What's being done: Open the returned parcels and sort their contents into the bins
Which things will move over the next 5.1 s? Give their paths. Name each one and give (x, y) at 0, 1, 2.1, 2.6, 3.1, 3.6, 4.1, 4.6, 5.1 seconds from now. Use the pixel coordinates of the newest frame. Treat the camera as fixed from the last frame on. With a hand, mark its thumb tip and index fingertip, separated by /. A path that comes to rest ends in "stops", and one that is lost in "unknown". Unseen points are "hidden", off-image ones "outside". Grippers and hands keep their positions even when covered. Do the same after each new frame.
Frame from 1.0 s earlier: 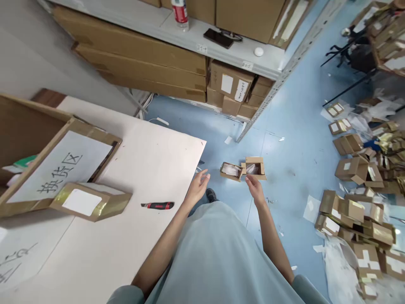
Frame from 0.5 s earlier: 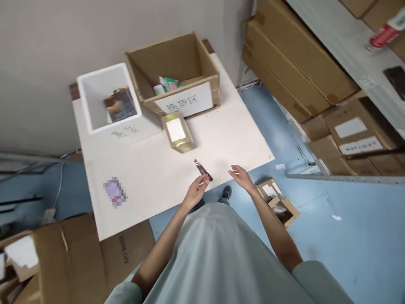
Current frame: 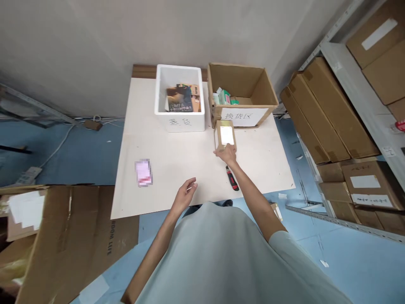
small taped cardboard parcel: (226, 137) (192, 187) (197, 182) (196, 175) (198, 177) (198, 175) (196, 178) (204, 177) (204, 176)
left hand: (197, 184)/(196, 180) (179, 200)/(176, 183) (187, 200)/(184, 193) (179, 183)/(177, 179) (185, 194)/(178, 184) (184, 187)/(182, 182) (180, 185)/(178, 181) (193, 193)/(191, 182) (195, 193)/(193, 184)
right hand: (214, 152)/(225, 145) (209, 193)/(216, 177) unknown

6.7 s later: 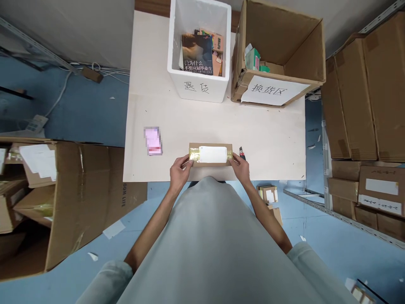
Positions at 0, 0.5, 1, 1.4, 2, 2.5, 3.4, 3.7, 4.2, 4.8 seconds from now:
red and black utility knife: (242, 156) (242, 157) (239, 156) (200, 159) (191, 158) (185, 158) (217, 158) (236, 158) (242, 159) (239, 159)
left hand: (192, 160)/(190, 155) (190, 160)/(187, 156) (190, 159)/(191, 152) (189, 159)/(192, 153) (189, 160)/(193, 153) (189, 160)/(193, 152) (190, 158)/(192, 152) (193, 157)/(193, 151) (199, 151)/(195, 152) (198, 151)/(192, 151)
right hand: (228, 158)/(229, 153) (239, 162)/(244, 157) (239, 157)/(238, 154) (206, 161)/(206, 154) (199, 161)/(199, 154) (199, 160)/(196, 155) (230, 161)/(225, 157) (247, 162)/(239, 159) (245, 162)/(238, 160) (235, 161)/(229, 160)

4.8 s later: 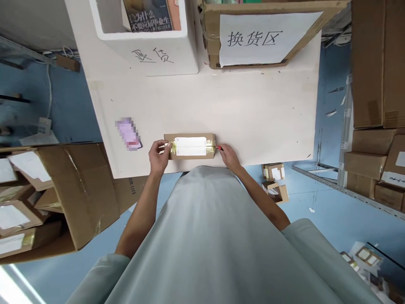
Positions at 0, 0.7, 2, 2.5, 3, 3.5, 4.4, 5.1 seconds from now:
small taped cardboard parcel: (190, 146) (171, 150) (166, 149) (169, 149) (173, 152) (171, 152) (175, 145) (176, 145)
red and black utility knife: (219, 148) (201, 151) (166, 162) (161, 160) (166, 165) (170, 175) (199, 150) (198, 148)
left hand: (171, 143)/(167, 144) (146, 146)/(149, 144) (155, 143)/(160, 139) (160, 143)/(161, 139) (161, 145)/(163, 141) (158, 145)/(162, 140) (188, 142)/(195, 143) (188, 143)/(195, 142)
right hand: (219, 149)/(215, 147) (198, 150)/(198, 148) (162, 166)/(167, 151) (157, 163)/(165, 153) (165, 170)/(170, 160) (169, 183)/(175, 169) (198, 155)/(201, 141) (200, 159)/(204, 146)

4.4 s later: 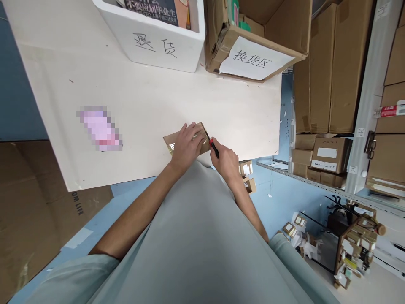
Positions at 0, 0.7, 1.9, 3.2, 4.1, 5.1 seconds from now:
small taped cardboard parcel: (188, 142) (189, 141) (170, 153) (193, 151) (201, 151) (207, 147)
red and black utility knife: (213, 146) (211, 145) (201, 148) (191, 154) (226, 152) (232, 148)
left hand: (203, 138)/(207, 140) (204, 139)/(207, 139) (155, 169)/(154, 153) (178, 157)/(177, 145) (182, 156)/(179, 147) (194, 145)/(186, 144)
right hand: (214, 150)/(213, 138) (215, 154)/(214, 143) (199, 142)/(198, 145) (189, 157)/(193, 151) (235, 153)/(225, 149) (247, 151)/(238, 152)

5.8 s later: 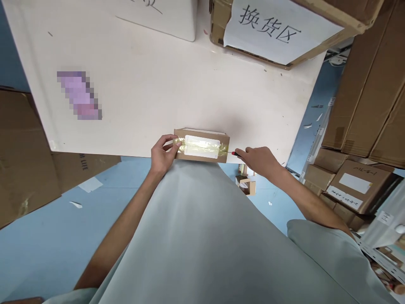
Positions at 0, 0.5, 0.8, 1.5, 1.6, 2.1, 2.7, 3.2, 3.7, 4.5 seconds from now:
small taped cardboard parcel: (201, 145) (177, 130) (179, 130) (179, 131) (179, 131) (181, 132) (183, 133) (162, 132) (147, 128) (138, 131)
red and black utility knife: (237, 154) (215, 135) (227, 137) (211, 136) (212, 136) (218, 138) (222, 139) (178, 142) (141, 135) (137, 154)
left hand: (182, 141)/(178, 139) (162, 128)/(147, 120) (166, 128)/(150, 121) (167, 128)/(151, 122) (167, 128)/(151, 122) (169, 131)/(154, 123) (170, 131)/(156, 124) (135, 126)/(128, 118) (130, 127)/(138, 125) (128, 122)/(133, 117)
right hand: (245, 159)/(240, 155) (222, 142)/(216, 135) (234, 140)/(227, 136) (225, 142)/(214, 137) (226, 141)/(215, 137) (228, 145)/(221, 141) (222, 141)/(220, 138) (181, 145)/(177, 139) (152, 139)/(139, 128) (131, 159)/(139, 141)

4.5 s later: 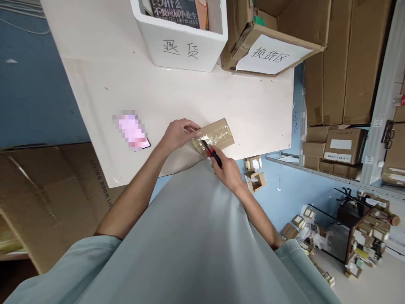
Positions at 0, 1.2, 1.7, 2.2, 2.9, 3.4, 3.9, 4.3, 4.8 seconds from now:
small taped cardboard parcel: (209, 139) (211, 141) (215, 140) (213, 136) (214, 138) (212, 140) (194, 147) (191, 146) (216, 132)
red and black utility knife: (213, 155) (209, 161) (241, 154) (242, 143) (236, 139) (243, 153) (239, 131) (239, 134) hidden
left hand: (205, 133)/(201, 131) (205, 134)/(200, 131) (207, 134)/(207, 128) (228, 136)/(229, 135) (227, 136)/(230, 136) (224, 139)/(227, 138) (186, 159)/(185, 148) (178, 164)/(176, 152) (196, 139)/(195, 138)
right hand: (213, 159)/(210, 146) (213, 169)/(211, 158) (238, 157)/(234, 148) (239, 146)/(236, 134) (239, 147)/(234, 131) (244, 157)/(241, 146) (237, 136)/(240, 126) (215, 136)/(211, 138) (238, 131)/(233, 132)

